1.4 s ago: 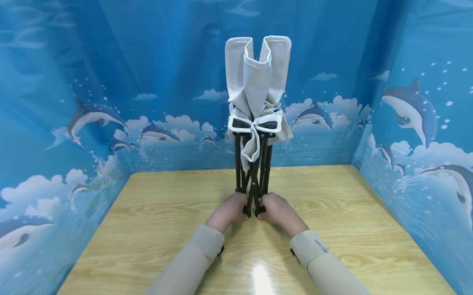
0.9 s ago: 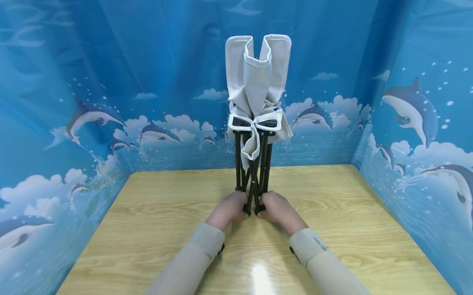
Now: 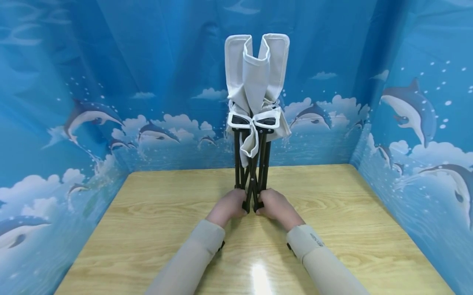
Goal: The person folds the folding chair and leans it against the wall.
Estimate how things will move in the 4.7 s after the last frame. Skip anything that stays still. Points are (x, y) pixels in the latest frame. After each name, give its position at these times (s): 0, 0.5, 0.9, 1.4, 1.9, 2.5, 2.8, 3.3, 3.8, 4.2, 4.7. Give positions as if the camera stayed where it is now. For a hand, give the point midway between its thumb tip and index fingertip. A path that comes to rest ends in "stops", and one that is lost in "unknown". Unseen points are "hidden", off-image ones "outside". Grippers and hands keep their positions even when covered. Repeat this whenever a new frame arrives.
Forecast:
left hand: (246, 211) (246, 210) (246, 209) (246, 208) (246, 207) (246, 205) (247, 205) (247, 203) (246, 202) stops
right hand: (257, 212) (257, 211) (257, 210) (257, 209) (257, 207) (257, 205) (257, 204) (256, 203) (256, 202) stops

